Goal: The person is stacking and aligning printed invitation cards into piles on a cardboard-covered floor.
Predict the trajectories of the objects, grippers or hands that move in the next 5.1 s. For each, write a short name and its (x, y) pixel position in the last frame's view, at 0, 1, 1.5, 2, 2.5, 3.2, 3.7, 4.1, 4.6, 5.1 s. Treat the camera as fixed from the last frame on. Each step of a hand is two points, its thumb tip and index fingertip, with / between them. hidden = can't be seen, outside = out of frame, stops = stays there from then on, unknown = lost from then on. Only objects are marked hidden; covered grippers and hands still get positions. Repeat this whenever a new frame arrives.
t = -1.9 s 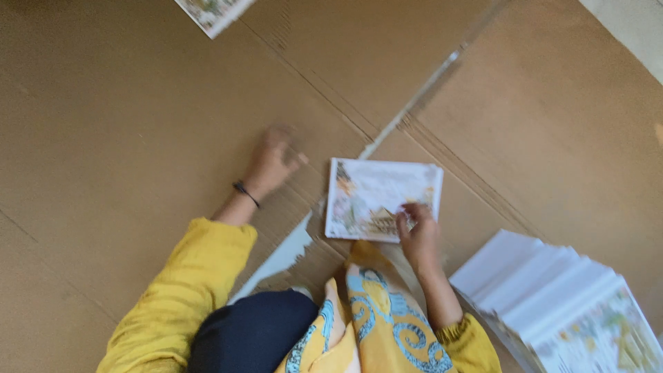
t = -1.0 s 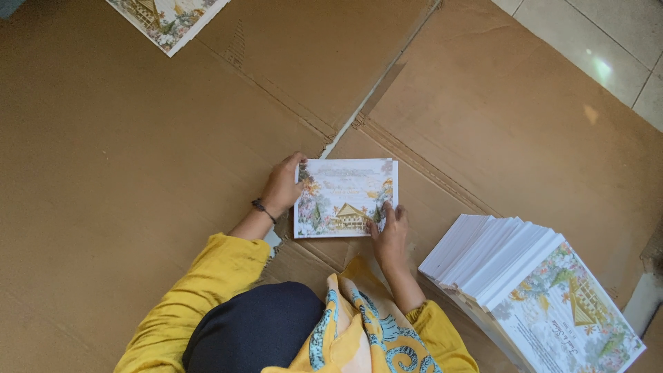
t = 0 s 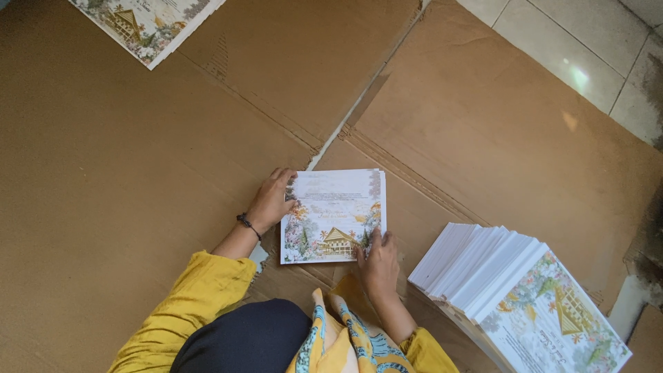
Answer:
first bunch of floral invitation cards: (334, 217) (332, 218) (333, 220) (333, 221) (333, 220) (332, 224) (332, 225) (332, 228) stops

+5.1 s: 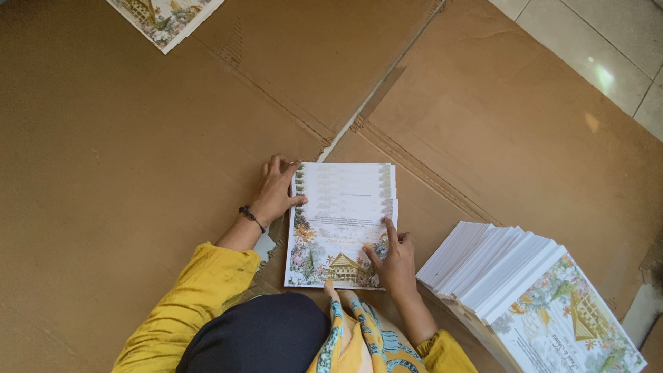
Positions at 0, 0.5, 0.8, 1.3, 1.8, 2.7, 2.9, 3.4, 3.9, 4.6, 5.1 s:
right hand: (365, 247)/(387, 220) (364, 248)/(387, 220) (365, 247)/(387, 220) (364, 247)/(386, 220) (364, 248)/(386, 221) (362, 251)/(386, 221) (365, 253)/(387, 223) (365, 258)/(387, 227) (362, 258)/(385, 229) (365, 268)/(388, 235) (364, 268)/(386, 236)

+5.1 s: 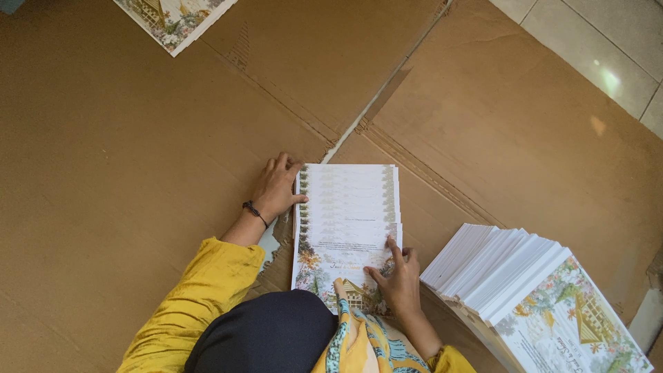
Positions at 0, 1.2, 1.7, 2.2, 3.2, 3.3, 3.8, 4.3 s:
first bunch of floral invitation cards: (347, 237) (346, 237) (345, 230) (316, 213) (184, 29) (179, 25) (168, 6) (170, 2)
left hand: (306, 201)/(302, 165) (300, 224)/(301, 200) (311, 243)/(303, 208) (271, 219)/(262, 178) (173, 136)/(159, 126) (178, 145)/(166, 135) (174, 134)/(156, 123) (177, 135)/(159, 125)
right hand: (368, 269)/(390, 238) (365, 268)/(388, 241) (363, 262)/(388, 243) (358, 230)/(358, 201) (223, 64)/(239, 51) (221, 63)/(237, 52) (197, 46)/(224, 42) (199, 47)/(217, 43)

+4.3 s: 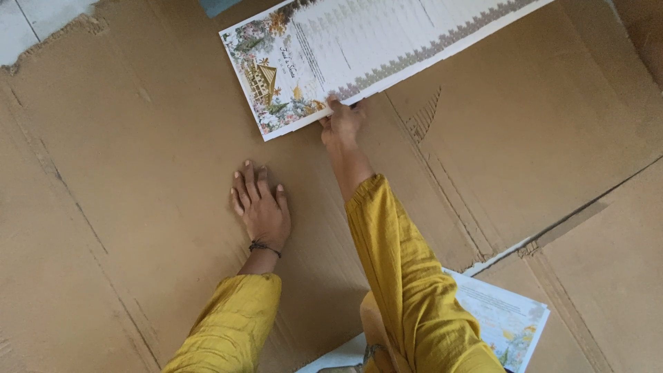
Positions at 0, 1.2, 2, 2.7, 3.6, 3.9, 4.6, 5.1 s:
first bunch of floral invitation cards: (326, 50) (321, 80) stops
second bunch of floral invitation cards: (497, 321) (497, 321) (475, 313) (470, 304) (486, 328) (482, 322) (477, 321) (475, 321)
left hand: (278, 187)/(264, 170) (281, 183)/(266, 167) (309, 247)/(301, 224) (348, 306)/(347, 311) (444, 309)/(455, 273) (438, 282)/(450, 261) (432, 286)/(447, 268) (434, 285)/(444, 262)
right hand: (332, 95)/(350, 92) (385, 184)/(393, 166) (498, 329)/(536, 326) (496, 342)/(528, 347) (500, 352)/(542, 350) (502, 354)/(529, 345) (494, 355)/(522, 346) (495, 356)/(520, 346)

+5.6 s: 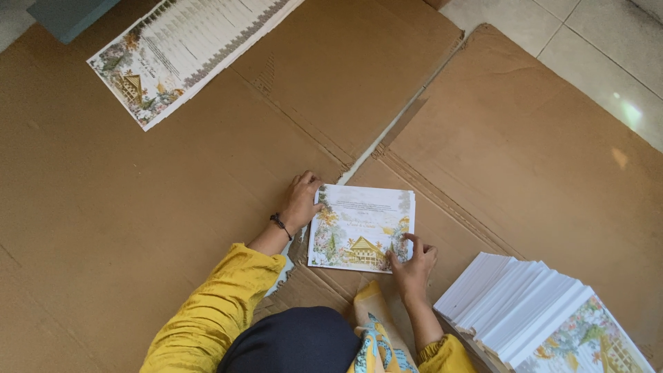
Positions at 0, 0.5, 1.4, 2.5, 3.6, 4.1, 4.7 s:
right hand: (390, 254)/(407, 237) (390, 254)/(407, 237) (390, 254)/(408, 238) (390, 260)/(407, 242) (391, 261)/(408, 244) (391, 261)/(409, 244) (391, 269)/(408, 250)

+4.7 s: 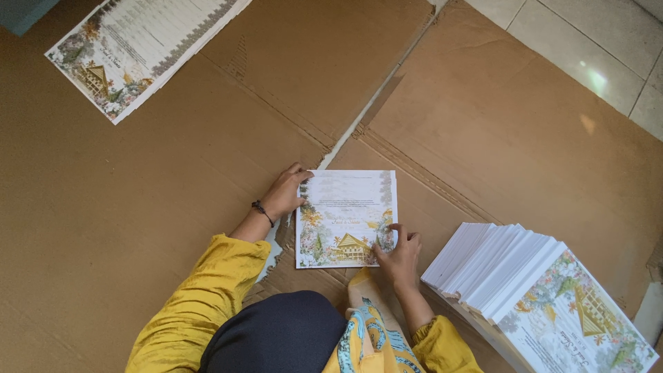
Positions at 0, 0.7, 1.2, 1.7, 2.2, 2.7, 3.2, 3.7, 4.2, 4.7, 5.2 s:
second bunch of floral invitation cards: (346, 219) (346, 218) (347, 216) (319, 221) (260, 168) (163, 126) (92, 91) (102, 82) (113, 72) (195, 61) hidden
thick stack of floral invitation cards: (559, 308) (559, 308) (559, 308) (559, 308) (559, 308) (559, 308) (559, 308) (559, 308) (559, 308) (559, 308) (606, 352)
left hand: (305, 204)/(313, 178) (307, 196)/(296, 164) (315, 205)/(311, 190) (271, 192)/(281, 177) (274, 217)/(272, 201) (174, 175)/(170, 170) (113, 131)/(106, 127) (121, 124)/(120, 121) (125, 115)/(129, 114) (218, 95)/(229, 101) (450, 217)/(452, 215)
right hand: (376, 247)/(392, 227) (375, 248)/(392, 229) (378, 245)/(398, 229) (370, 233)/(367, 220) (281, 199)/(292, 191) (305, 223)/(307, 213) (332, 226)/(326, 220) (334, 227)/(329, 222) (350, 216)/(344, 202) (627, 318)/(637, 299) (628, 365)/(615, 366)

